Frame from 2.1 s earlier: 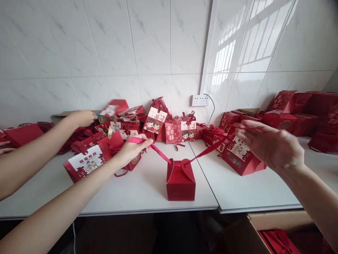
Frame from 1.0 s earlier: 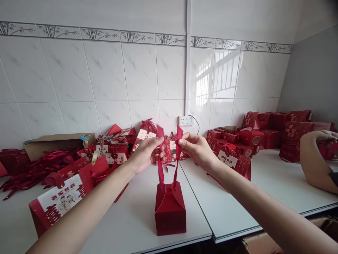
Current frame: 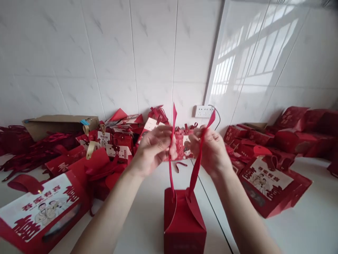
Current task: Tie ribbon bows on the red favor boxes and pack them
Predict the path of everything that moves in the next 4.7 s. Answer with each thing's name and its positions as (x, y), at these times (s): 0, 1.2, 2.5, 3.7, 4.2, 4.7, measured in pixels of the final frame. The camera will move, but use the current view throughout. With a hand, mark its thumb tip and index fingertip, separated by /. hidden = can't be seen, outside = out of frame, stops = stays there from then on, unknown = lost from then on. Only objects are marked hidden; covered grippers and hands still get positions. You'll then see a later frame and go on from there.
small red favor box: (184, 224) (175, 207) (180, 206) (178, 199) stops
red satin ribbon: (182, 176) (178, 189) (178, 191) (176, 188) (176, 185) (177, 180)
left hand: (173, 138)/(174, 131) (154, 140)/(155, 150) (151, 134)/(145, 143) (150, 133)/(139, 145) (150, 128)/(140, 142) (155, 121)/(144, 137)
right hand: (203, 127)/(200, 136) (249, 135)/(248, 158) (196, 190)/(194, 193) (206, 187)/(195, 182) (211, 162)/(209, 161) (208, 158)/(203, 158)

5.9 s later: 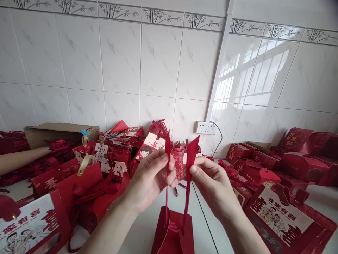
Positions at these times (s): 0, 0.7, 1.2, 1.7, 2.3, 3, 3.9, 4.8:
small red favor box: (173, 235) (173, 235) (173, 235) (173, 235) (173, 235) (173, 235) (181, 249) (183, 247)
red satin ribbon: (178, 183) (184, 207) (187, 190) (182, 181) (191, 179) (183, 179) (193, 183) (198, 179)
left hand: (170, 155)/(171, 165) (158, 150)/(153, 157) (172, 152)/(170, 161) (164, 147)/(165, 157) (192, 174)/(190, 186) (183, 161)/(189, 164) (192, 186)/(197, 190) (195, 178)/(201, 183)
right hand: (190, 166)/(188, 168) (225, 152)/(228, 164) (201, 163)/(202, 172) (200, 162)/(201, 171) (190, 183)/(197, 177) (192, 189)/(187, 190) (194, 180)/(192, 167) (206, 176)/(209, 156)

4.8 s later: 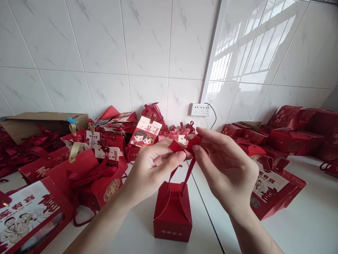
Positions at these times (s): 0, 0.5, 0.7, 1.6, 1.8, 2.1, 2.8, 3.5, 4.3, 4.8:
small red favor box: (173, 213) (175, 217) (176, 218) (175, 221) (175, 219) (176, 224) (175, 228) (175, 224) (183, 232) (196, 249)
red satin ribbon: (187, 154) (190, 158) (191, 159) (187, 159) (186, 158) (187, 155) (178, 195) (180, 202) (185, 212) (195, 226)
left hand: (185, 153)/(191, 158) (188, 157)/(200, 160) (187, 159)/(198, 164) (186, 158)/(189, 174) (184, 155)/(189, 169) (179, 149)/(186, 152) (133, 174)/(135, 173) (134, 188)/(133, 189) (128, 213)/(123, 219) (161, 242)/(162, 232)
right hand: (196, 151)/(199, 129) (199, 148)/(204, 141) (203, 146)/(209, 141) (210, 144)/(211, 144) (189, 157)/(189, 149) (197, 148)/(209, 163) (244, 199)/(260, 218) (263, 240)/outside (269, 249)/outside (224, 227)/(226, 235)

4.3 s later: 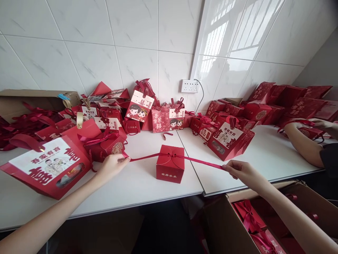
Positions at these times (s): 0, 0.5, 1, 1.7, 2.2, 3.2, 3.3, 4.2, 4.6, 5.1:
small red favor box: (171, 164) (178, 171) stops
red satin ribbon: (172, 155) (178, 160) (179, 161) (179, 164) (179, 161) (179, 161) (180, 162) stops
left hand: (131, 159)/(128, 164) (156, 167)/(157, 166) (166, 165)/(159, 173) (166, 167)/(161, 176) (164, 167)/(158, 175) (168, 162)/(157, 169) (168, 162)/(159, 170) (167, 163)/(165, 172) stops
right hand: (220, 165)/(230, 175) (195, 156)/(197, 163) (192, 163)/(195, 167) (195, 154)/(197, 171) (197, 157)/(198, 169) (194, 168)/(199, 171) (195, 169)/(200, 173) (194, 172)/(198, 175) (194, 171)/(200, 175) (194, 172)/(196, 175)

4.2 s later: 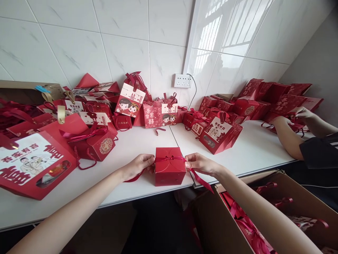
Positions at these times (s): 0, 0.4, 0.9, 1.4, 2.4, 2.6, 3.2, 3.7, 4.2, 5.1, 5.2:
red satin ribbon: (170, 158) (170, 158) (170, 159) (169, 156) (166, 152) (165, 152) (167, 151) (167, 153) (167, 153) (170, 152) (170, 152)
left hand: (157, 158)/(156, 168) (157, 158)/(155, 168) (158, 158)/(155, 167) (157, 152)/(147, 160) (158, 150)/(158, 154) (158, 147)/(158, 153) (171, 146)/(172, 147) (166, 146)/(166, 147) (166, 158)/(165, 159) (170, 151)/(174, 156) (170, 151)/(173, 157)
right hand: (184, 166)/(189, 169) (184, 165)/(190, 168) (184, 165)/(187, 169) (187, 155)/(190, 162) (170, 152)/(170, 147) (169, 153)/(167, 152) (169, 155)/(168, 158) (169, 153)/(176, 147) (171, 153)/(174, 151) (174, 152)/(175, 153) (174, 152)/(175, 154)

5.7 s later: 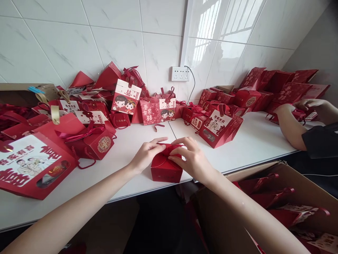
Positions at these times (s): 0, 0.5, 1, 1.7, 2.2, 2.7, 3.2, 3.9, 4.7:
red satin ribbon: (167, 150) (166, 148) (166, 148) (171, 151) (173, 154) (168, 154) (166, 155) (168, 157) (168, 159)
left hand: (165, 145)/(169, 153) (167, 143)/(171, 141) (159, 142)/(164, 151) (170, 153)/(171, 154) (164, 151)/(162, 148) (161, 154)/(155, 159) (161, 156)/(157, 156) (158, 156)/(155, 158) (159, 160)/(159, 161)
right hand: (171, 154)/(170, 155) (174, 151)/(172, 156) (178, 148)/(175, 151) (179, 152)/(176, 152) (184, 152)/(184, 152) (171, 147)/(186, 160) (169, 152)/(177, 161) (176, 157)/(185, 164) (184, 156)/(190, 167)

